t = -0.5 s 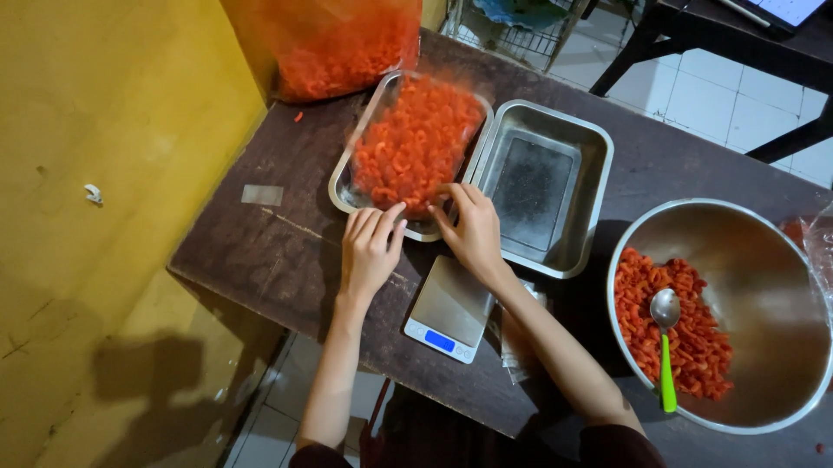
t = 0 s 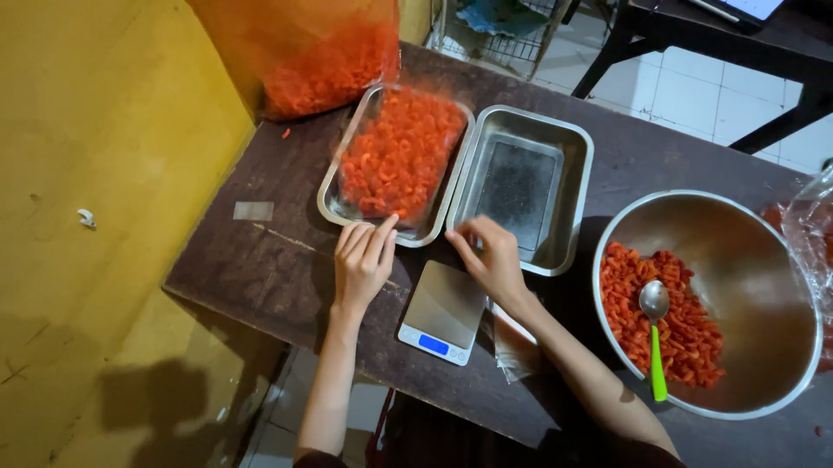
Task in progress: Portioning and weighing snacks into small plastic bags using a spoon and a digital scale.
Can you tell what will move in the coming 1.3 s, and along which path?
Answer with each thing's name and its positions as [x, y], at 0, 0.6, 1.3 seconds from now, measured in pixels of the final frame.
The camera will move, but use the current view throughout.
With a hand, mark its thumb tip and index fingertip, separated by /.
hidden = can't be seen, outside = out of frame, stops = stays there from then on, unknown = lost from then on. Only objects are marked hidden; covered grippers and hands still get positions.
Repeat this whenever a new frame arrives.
left hand: [392, 229]/[397, 219] [506, 320]/[514, 309] [552, 361]/[557, 351]
right hand: [446, 236]/[453, 240] [525, 340]/[528, 336] [588, 365]/[582, 363]

